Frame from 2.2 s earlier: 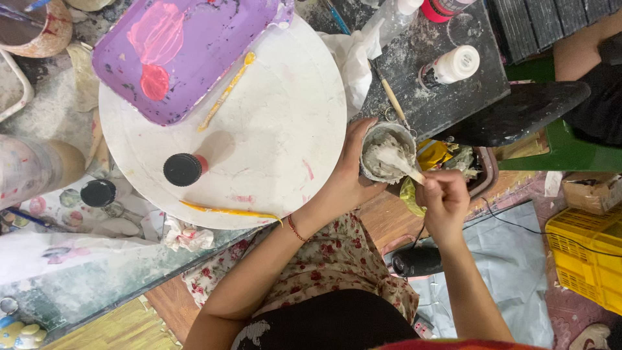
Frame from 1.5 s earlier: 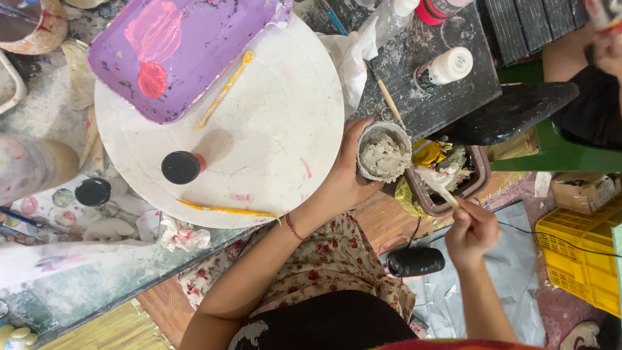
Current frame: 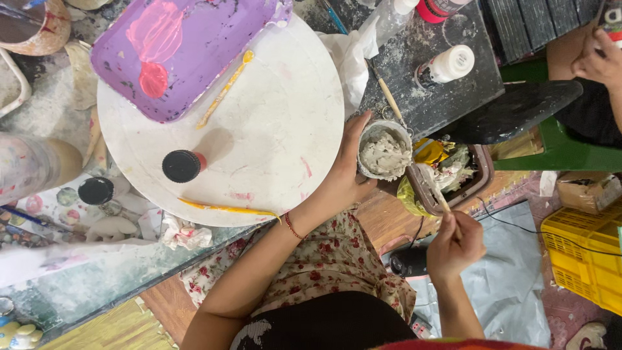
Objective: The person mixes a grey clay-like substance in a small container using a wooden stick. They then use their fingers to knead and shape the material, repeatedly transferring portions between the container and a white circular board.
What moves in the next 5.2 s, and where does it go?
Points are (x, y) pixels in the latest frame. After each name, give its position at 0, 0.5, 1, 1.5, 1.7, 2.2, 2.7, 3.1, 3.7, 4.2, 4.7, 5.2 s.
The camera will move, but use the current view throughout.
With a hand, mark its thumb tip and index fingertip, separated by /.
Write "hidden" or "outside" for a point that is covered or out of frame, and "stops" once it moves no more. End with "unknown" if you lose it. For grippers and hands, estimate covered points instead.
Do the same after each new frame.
wooden spatula stick: (440, 199) (429, 208) (421, 208) (414, 181) (399, 165) (408, 185) (413, 189) (411, 181) (403, 178) (422, 199) (399, 191) (401, 191)
left hand: (375, 180)/(368, 114) (383, 174)/(365, 117) (385, 175)/(364, 116) (384, 174)/(365, 117) (384, 177)/(365, 116) (386, 176)/(367, 114) stops
right hand: (449, 211)/(454, 215) (437, 219)/(445, 221) (428, 224)/(440, 226) (421, 198)/(432, 196) (402, 181)/(408, 179) (412, 197)/(418, 201) (420, 203)/(428, 211) (410, 194)/(425, 190) (403, 192)/(411, 193) (416, 217)/(427, 218) (401, 212)/(412, 209) (407, 213)/(413, 207)

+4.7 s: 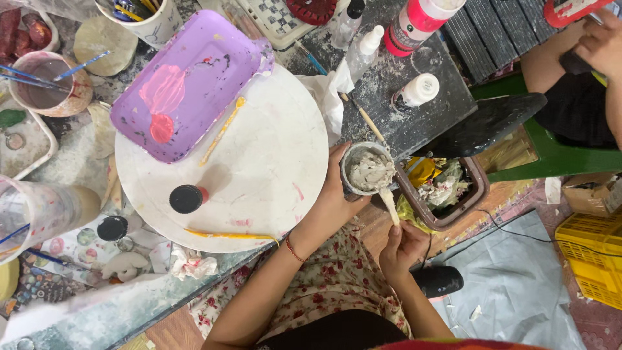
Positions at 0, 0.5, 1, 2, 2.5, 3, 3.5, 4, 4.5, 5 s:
wooden spatula stick: (392, 209) (393, 209) (400, 211) (415, 214) (397, 209) (398, 213) (435, 177) (412, 176) (412, 192) (382, 206)
right hand: (396, 229)/(406, 225) (401, 229)/(407, 224) (411, 235)/(416, 231) (427, 228)/(428, 219) (410, 230)/(413, 224) (412, 235)/(412, 229) (459, 198)/(465, 187) (464, 215)/(439, 183) (446, 232)/(432, 197) (422, 238)/(409, 210)

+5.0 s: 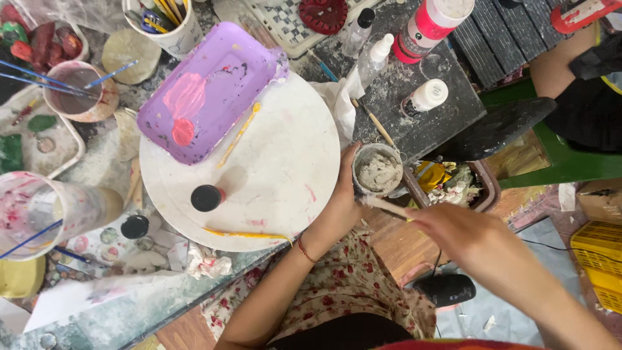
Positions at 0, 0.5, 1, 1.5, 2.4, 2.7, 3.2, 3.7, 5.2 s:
wooden spatula stick: (391, 207) (425, 179) (396, 186) (404, 201) (402, 200) (408, 205) (417, 194) (412, 198) (439, 200)
right hand: (430, 239)/(417, 211) (444, 204)/(449, 202) (394, 199)/(404, 204) (407, 212)/(417, 221) (408, 217)/(420, 222) (414, 220)/(426, 227) (423, 212)/(434, 218) (416, 210)/(428, 219) (430, 211)/(444, 217)

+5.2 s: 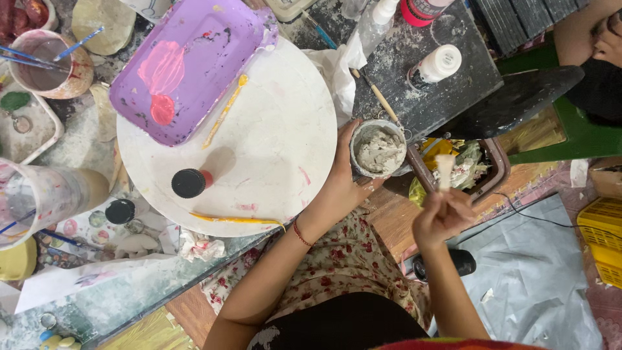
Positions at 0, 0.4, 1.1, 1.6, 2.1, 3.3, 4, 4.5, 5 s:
wooden spatula stick: (445, 179) (402, 164) (411, 176) (424, 177) (404, 166) (412, 182) (451, 179) (396, 170) (405, 180)
right hand: (435, 190)/(450, 197) (404, 180)/(420, 184) (416, 184)/(425, 191) (429, 189)/(442, 197) (406, 178)/(413, 181) (416, 192)/(421, 197) (446, 196)/(458, 200) (399, 181)/(407, 182) (413, 189)/(418, 192)

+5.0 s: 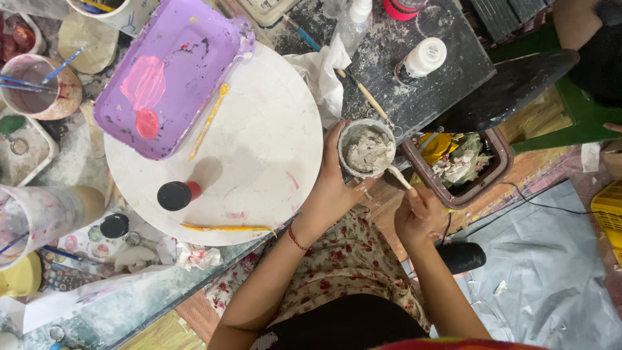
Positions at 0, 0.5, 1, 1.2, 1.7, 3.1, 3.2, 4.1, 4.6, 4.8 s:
wooden spatula stick: (400, 178) (438, 175) (465, 148) (461, 124) (411, 129) (421, 110) (423, 105) (390, 103) stops
small cup of grey paste: (366, 149) (381, 156) (381, 182) stops
lump of grey clay: hidden hidden hidden hidden hidden hidden hidden (366, 133) (352, 144) (340, 149)
left hand: (378, 176)/(343, 120) (386, 178)/(340, 118) (384, 243)/(358, 177) (376, 234)/(358, 170) (340, 138)/(346, 110) outside outside (389, 139)/(364, 106) (359, 135)/(345, 123) (342, 122)/(337, 140)
right hand: (409, 186)/(413, 190) (439, 192)/(451, 194) (455, 170)/(469, 157) (456, 156)/(475, 141) (416, 152)/(421, 142) (416, 120)/(425, 110) (417, 118)/(424, 106) (440, 109)/(420, 103) (369, 124)/(370, 129) (352, 128)/(354, 130)

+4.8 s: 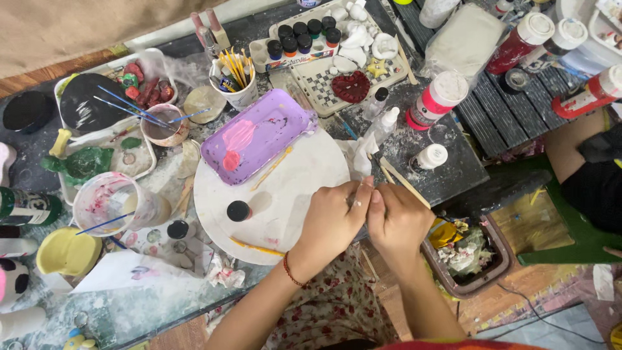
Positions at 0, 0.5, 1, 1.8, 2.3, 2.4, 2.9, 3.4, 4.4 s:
lump of grey clay: (363, 202) (357, 204) (373, 197) (389, 216) (394, 224) (401, 220) (411, 213) (409, 207) (393, 212)
left hand: (369, 183)/(362, 197) (353, 182)/(349, 199) (364, 179)/(365, 183) (387, 245)/(382, 199) (405, 237)/(390, 207) (413, 233)/(395, 209) (410, 211)/(399, 203) (406, 200)/(401, 192) (419, 222)/(407, 199)
right hand: (374, 188)/(375, 193) (367, 189)/(369, 202) (384, 181)/(386, 196) (413, 211)/(394, 201) (421, 207)/(400, 211) (429, 207)/(405, 208) (438, 198)/(415, 204) (434, 195)/(415, 198) (438, 218)/(417, 210)

